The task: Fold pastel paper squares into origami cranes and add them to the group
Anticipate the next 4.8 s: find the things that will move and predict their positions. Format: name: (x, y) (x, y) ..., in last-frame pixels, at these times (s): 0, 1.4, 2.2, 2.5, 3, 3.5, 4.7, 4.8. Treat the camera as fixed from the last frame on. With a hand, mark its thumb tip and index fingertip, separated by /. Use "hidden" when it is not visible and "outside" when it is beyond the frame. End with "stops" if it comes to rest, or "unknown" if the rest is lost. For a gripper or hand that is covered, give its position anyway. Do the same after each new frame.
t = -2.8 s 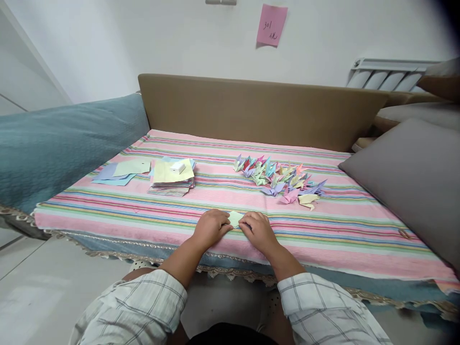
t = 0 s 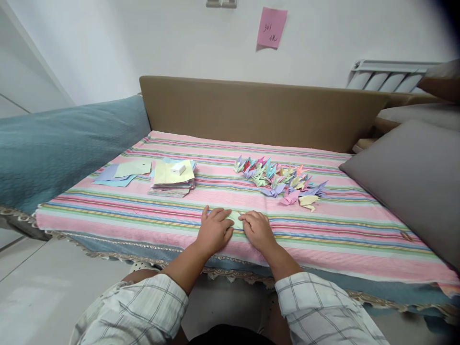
left hand: (232, 228)/(234, 227) (225, 226)/(234, 220) (228, 225)/(235, 220) (228, 224)/(235, 220) (232, 225)/(235, 219) (231, 223)/(234, 219) (227, 224)/(230, 221) (225, 223)/(230, 219)
right hand: (245, 221)/(238, 220) (243, 231)/(237, 229) (239, 229)/(237, 227) (238, 227)/(238, 228) (239, 224)/(238, 228) stops

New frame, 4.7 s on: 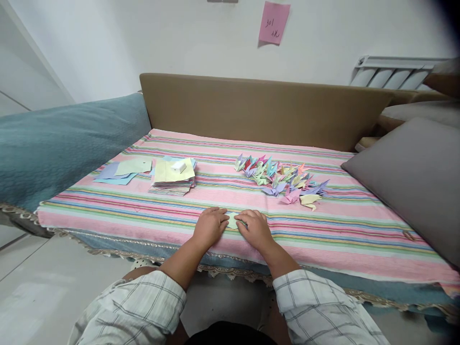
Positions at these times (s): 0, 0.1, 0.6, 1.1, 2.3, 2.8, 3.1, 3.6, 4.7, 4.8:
left hand: (227, 222)/(231, 220) (225, 222)/(230, 217) (232, 230)/(234, 225) (232, 223)/(233, 223) (231, 224)/(236, 219) (232, 221)/(234, 211) (225, 216)/(229, 206) (233, 228)/(239, 220) (233, 226)/(235, 222) (233, 226)/(234, 222)

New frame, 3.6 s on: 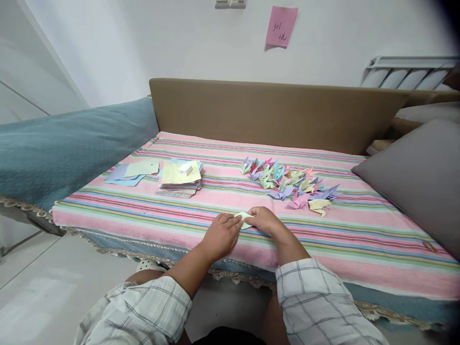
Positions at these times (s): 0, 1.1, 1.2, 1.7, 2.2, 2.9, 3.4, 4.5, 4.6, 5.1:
left hand: (239, 232)/(246, 223) (239, 230)/(241, 225) (240, 229)/(240, 226) (240, 225)/(236, 226) (240, 222)/(236, 225) (243, 227)/(245, 225) (240, 232)/(246, 229) stops
right hand: (245, 220)/(247, 221) (249, 230)/(246, 226) (248, 229)/(246, 226) (248, 225)/(247, 228) (248, 222)/(247, 224) (248, 223)/(245, 222) (249, 217)/(245, 211) (251, 218)/(242, 216) (252, 219)/(242, 217) (250, 223)/(244, 221)

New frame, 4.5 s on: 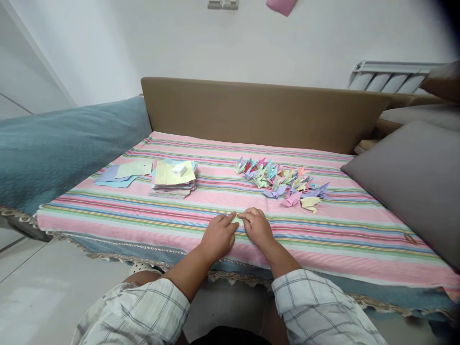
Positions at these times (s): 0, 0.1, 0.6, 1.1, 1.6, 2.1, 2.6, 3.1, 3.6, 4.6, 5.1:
light green origami paper: (239, 220) (240, 221) (239, 221) (241, 221) (244, 220) (241, 219) (238, 209) (242, 214) (240, 213) (242, 213) (245, 214)
left hand: (231, 232)/(240, 225) (231, 232)/(240, 225) (232, 231)/(240, 226) (239, 227)/(239, 226) (239, 225)/(235, 225) (241, 223)/(236, 223) (239, 211)/(236, 212) (247, 216)/(241, 216) (247, 214)/(239, 216) (249, 216)/(244, 216) (246, 215)/(246, 221)
right hand: (245, 218)/(237, 216) (247, 219)/(237, 217) (245, 223)/(239, 221) (248, 223)/(245, 223) (254, 223)/(246, 217) (244, 221)/(239, 219) (258, 210)/(256, 204) (247, 214)/(247, 213) stops

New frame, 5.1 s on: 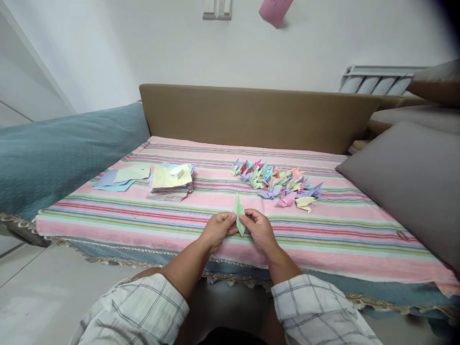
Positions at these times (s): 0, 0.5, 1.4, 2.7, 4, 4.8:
light green origami paper: (239, 215) (240, 218) (237, 219) (240, 223) (238, 228) (238, 228)
left hand: (239, 215)/(240, 222) (241, 218)/(238, 224) (242, 222)/(236, 224) (242, 222)/(237, 216) (228, 229)/(239, 226) (236, 224)/(238, 224)
right hand: (240, 216)/(240, 214) (240, 218)/(240, 216) (239, 219)/(239, 219) (240, 219)/(241, 220) (245, 226)/(237, 223) (243, 230)/(239, 226)

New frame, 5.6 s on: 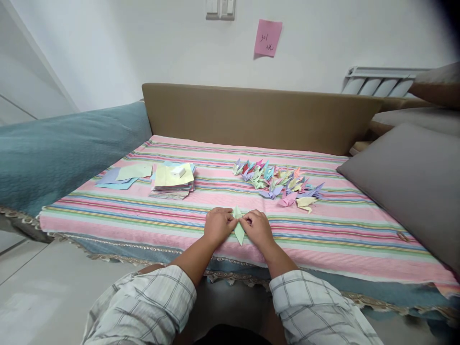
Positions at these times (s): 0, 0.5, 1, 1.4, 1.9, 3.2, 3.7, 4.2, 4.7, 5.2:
left hand: (237, 220)/(235, 226) (237, 220)/(233, 224) (237, 219)/(237, 214) (235, 220)/(234, 212) (236, 220)/(237, 212) (240, 212)/(243, 217) (242, 215)/(245, 217) (243, 217)/(241, 216) (242, 216)/(234, 217) (239, 212)/(229, 213)
right hand: (241, 219)/(243, 223) (243, 219)/(244, 220) (241, 219)/(239, 215) (242, 218)/(240, 214) stops

